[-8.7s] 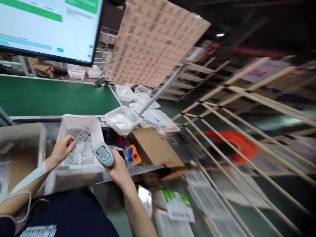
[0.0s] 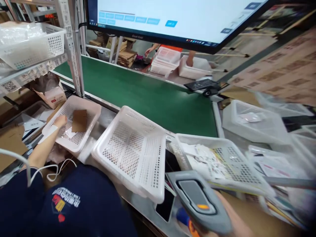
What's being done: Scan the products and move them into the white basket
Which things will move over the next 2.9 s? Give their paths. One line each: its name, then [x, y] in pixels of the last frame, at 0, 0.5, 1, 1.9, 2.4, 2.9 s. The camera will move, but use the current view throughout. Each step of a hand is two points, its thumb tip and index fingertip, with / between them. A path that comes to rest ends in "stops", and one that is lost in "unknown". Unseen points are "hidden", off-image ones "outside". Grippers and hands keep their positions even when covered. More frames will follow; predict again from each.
gray handheld barcode scanner: [197, 201] [162, 170] [166, 154] [166, 167] [175, 168] [167, 168]
small labeled product packet: [71, 132] [76, 124] [87, 109] [133, 162] stops
small flat brown cardboard box: [80, 120] [80, 120] [80, 120] [81, 119] [113, 106] [139, 149]
right hand: [189, 205]/[187, 185] [166, 175]/[158, 170] [171, 164]/[168, 159] [168, 176]/[162, 162] [171, 174]/[168, 163] [165, 174]/[157, 157]

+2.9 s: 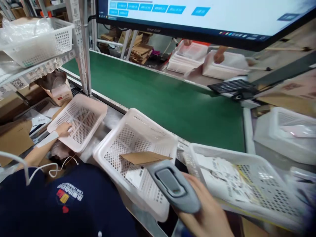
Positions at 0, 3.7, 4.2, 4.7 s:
gray handheld barcode scanner: [173, 186] hidden hidden [193, 231]
small flat brown cardboard box: hidden [114, 111] [138, 158] [138, 158]
left hand: [69, 131]/[72, 128] [106, 105]/[105, 111] unknown

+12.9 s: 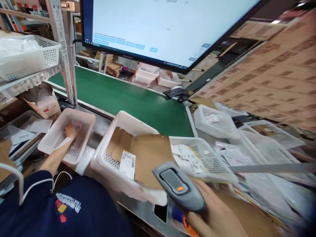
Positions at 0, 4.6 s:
left hand: [82, 129]/[74, 125] [94, 115]/[92, 111]
right hand: [183, 199]/[174, 181] [179, 200]/[179, 192]

